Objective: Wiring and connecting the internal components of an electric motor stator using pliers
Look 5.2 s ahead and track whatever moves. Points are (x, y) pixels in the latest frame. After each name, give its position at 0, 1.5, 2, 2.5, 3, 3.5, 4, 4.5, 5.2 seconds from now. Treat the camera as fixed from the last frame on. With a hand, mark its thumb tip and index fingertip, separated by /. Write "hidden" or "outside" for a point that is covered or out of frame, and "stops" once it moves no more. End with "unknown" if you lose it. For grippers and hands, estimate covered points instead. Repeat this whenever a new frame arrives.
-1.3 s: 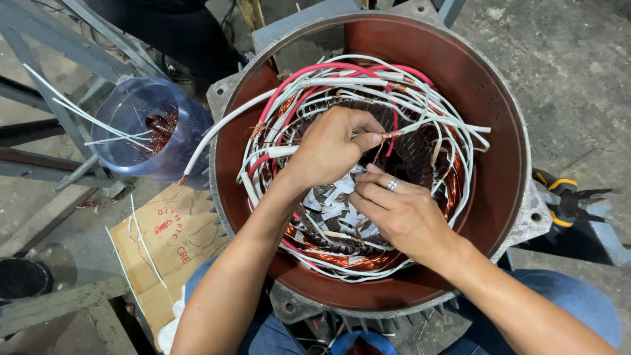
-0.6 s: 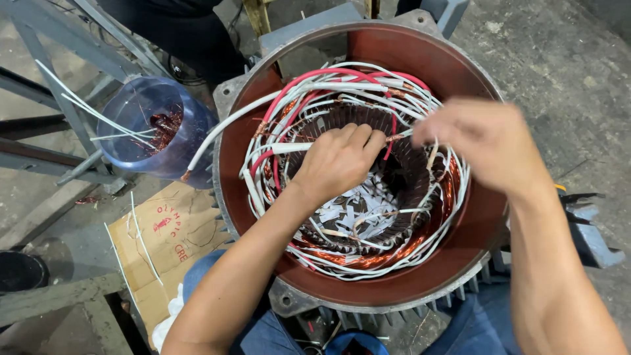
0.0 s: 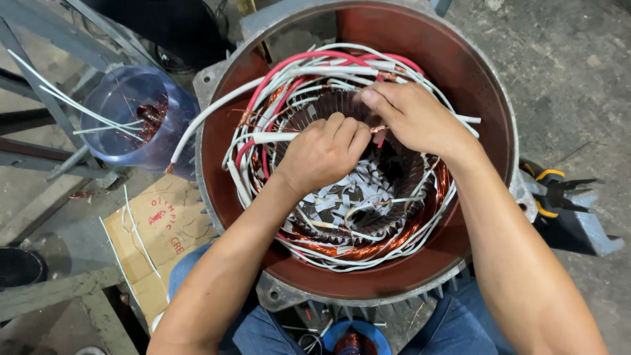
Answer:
red lead wire with white sleeve and copper splice: (375, 130) (363, 125) (368, 127) (370, 130) (373, 127) (373, 132) (359, 135) (350, 135) (370, 133)
left hand: (358, 134)/(358, 127) (355, 130)/(366, 124) (366, 128)/(376, 113) (367, 133)/(362, 131) (365, 128)/(359, 128) (360, 135)/(360, 134) (358, 140)/(356, 141) (348, 133)/(368, 129) (362, 141)/(372, 129)
right hand: (362, 95)/(356, 111) (367, 177)/(355, 179) (354, 172)/(340, 175) (425, 110)/(408, 113) (391, 106)/(366, 98) (360, 115)/(345, 92) (350, 105)/(340, 77) (365, 143)/(348, 150) (372, 150)/(359, 166)

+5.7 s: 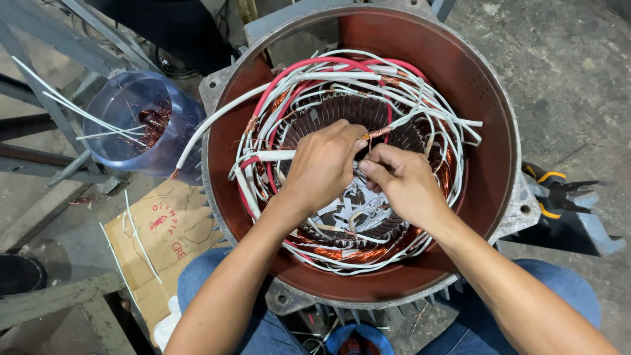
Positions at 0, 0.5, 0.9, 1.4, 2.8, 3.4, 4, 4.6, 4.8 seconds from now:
red lead wire with white sleeve and copper splice: (367, 136) (363, 142) (370, 138) (376, 125) (370, 156) (377, 145) (366, 137) stops
left hand: (360, 142)/(364, 135) (371, 151)/(365, 141) (370, 146)/(370, 139) (365, 137)/(360, 137) (366, 147)/(357, 125) (372, 137)/(357, 130) (359, 137)/(363, 129) (370, 135)/(378, 129) (366, 135)/(372, 132)
right hand: (364, 164)/(363, 175) (366, 171)/(358, 179) (367, 156)/(362, 148) (356, 158)/(359, 136) (390, 151)/(383, 144) (384, 143)/(388, 144) (385, 128)/(373, 109) (376, 125)/(370, 129) (375, 145)/(369, 146)

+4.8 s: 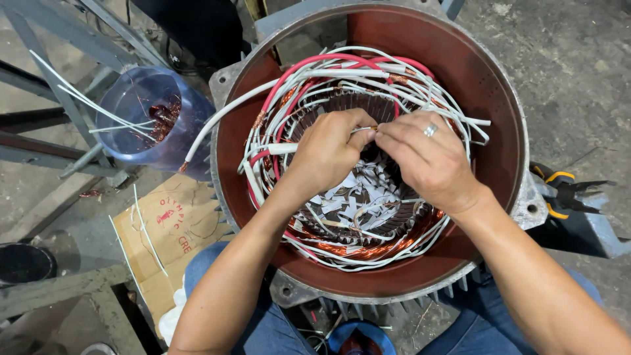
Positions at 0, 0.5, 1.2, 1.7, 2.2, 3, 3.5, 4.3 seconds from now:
red lead wire with white sleeve and copper splice: (373, 128) (375, 127) (369, 122) (370, 130) (376, 133) (372, 137) (370, 140) (374, 150)
left hand: (371, 132)/(377, 129) (373, 129)/(386, 122) (364, 125)/(370, 119) (376, 138)/(366, 130) (364, 138)/(365, 127) (381, 133)/(371, 147) (363, 143)/(360, 148) (372, 157)/(368, 159)
right hand: (380, 140)/(374, 141) (393, 125)/(372, 144) (369, 134)/(360, 140) (409, 141)/(408, 134) (394, 137)/(391, 136) (382, 136)/(388, 139) (383, 137)/(382, 144) (376, 154)/(369, 147)

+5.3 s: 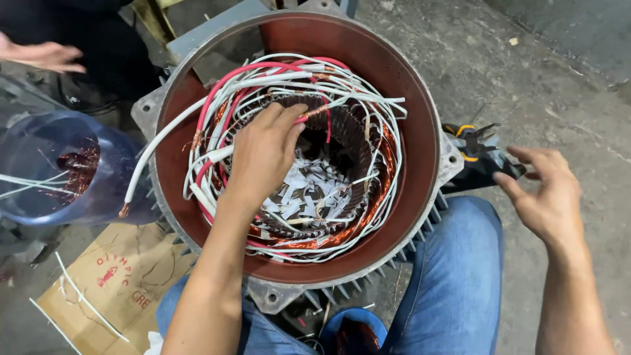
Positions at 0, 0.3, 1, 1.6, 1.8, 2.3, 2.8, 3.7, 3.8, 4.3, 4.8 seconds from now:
black and yellow pliers: (468, 143) (468, 143) (421, 156) (355, 175) (347, 172) (349, 169) (321, 164) (323, 159) (323, 160) (325, 160) (332, 161)
red lead wire with white sleeve and copper splice: (304, 117) (302, 118) (321, 129) (326, 139) (324, 138) (318, 131) (299, 112) (298, 115) stops
left hand: (301, 126)/(303, 107) (299, 126)/(301, 107) (316, 136)/(314, 133) (323, 143)/(320, 151) (320, 142)/(317, 150) (317, 132)/(307, 147) (296, 119)/(300, 121) stops
right hand: (502, 174)/(507, 156) (467, 174)/(474, 170) unknown

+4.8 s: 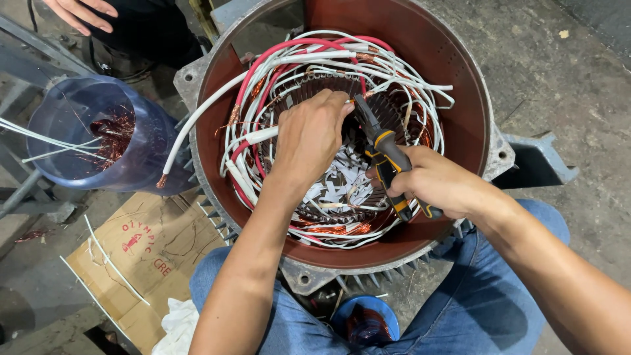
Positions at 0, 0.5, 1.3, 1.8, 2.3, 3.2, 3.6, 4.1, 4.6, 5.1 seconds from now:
black and yellow pliers: (385, 151) (379, 150) (344, 110) (404, 122) (444, 160) (422, 147) (377, 138) (355, 128) (347, 126) (350, 123)
red lead wire with white sleeve and copper splice: (351, 101) (350, 100) (336, 87) (345, 85) (352, 113) (355, 123) (343, 89) (340, 79) stops
left hand: (350, 104)/(348, 103) (349, 101)/(348, 103) (330, 77)/(337, 99) (335, 88)/(345, 82) (352, 118)/(346, 122) (353, 127)/(343, 133) (337, 94)/(337, 97) (335, 83)/(342, 90) (339, 79)/(348, 93) (336, 78)/(346, 95)
right hand: (383, 191)/(374, 173) (372, 197)/(371, 161) (332, 126)/(334, 98) (388, 148)/(379, 125) (442, 180)/(447, 180) (420, 169)/(417, 172) (387, 167)/(373, 159) (360, 154)/(358, 142) (351, 157)/(342, 136) (346, 151)/(334, 113)

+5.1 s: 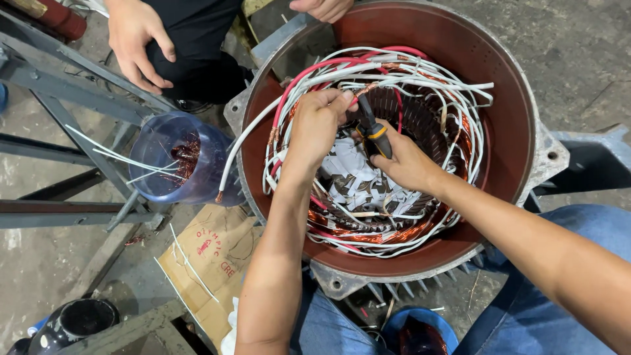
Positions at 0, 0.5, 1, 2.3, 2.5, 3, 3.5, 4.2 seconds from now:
black and yellow pliers: (375, 133) (374, 129) (374, 111) (464, 158) (454, 149) (440, 146) (404, 140) (386, 136)
red lead wire with white sleeve and copper splice: (355, 98) (355, 99) (360, 106) (381, 139) (382, 142) (379, 134) (358, 102) (358, 99)
left hand: (351, 95)/(362, 108) (349, 94)/(361, 109) (354, 96)/(361, 113) (377, 143)/(368, 156) (378, 147)/(374, 152) (376, 139)/(369, 151) (353, 102)/(363, 113) (352, 90)/(366, 107)
right hand: (373, 160)/(359, 125) (367, 152)/(362, 139) (359, 118)/(361, 100) (496, 176)/(471, 182) (486, 173)/(462, 183) (463, 169)/(453, 178) (424, 173)/(414, 169) (385, 166)/(380, 150)

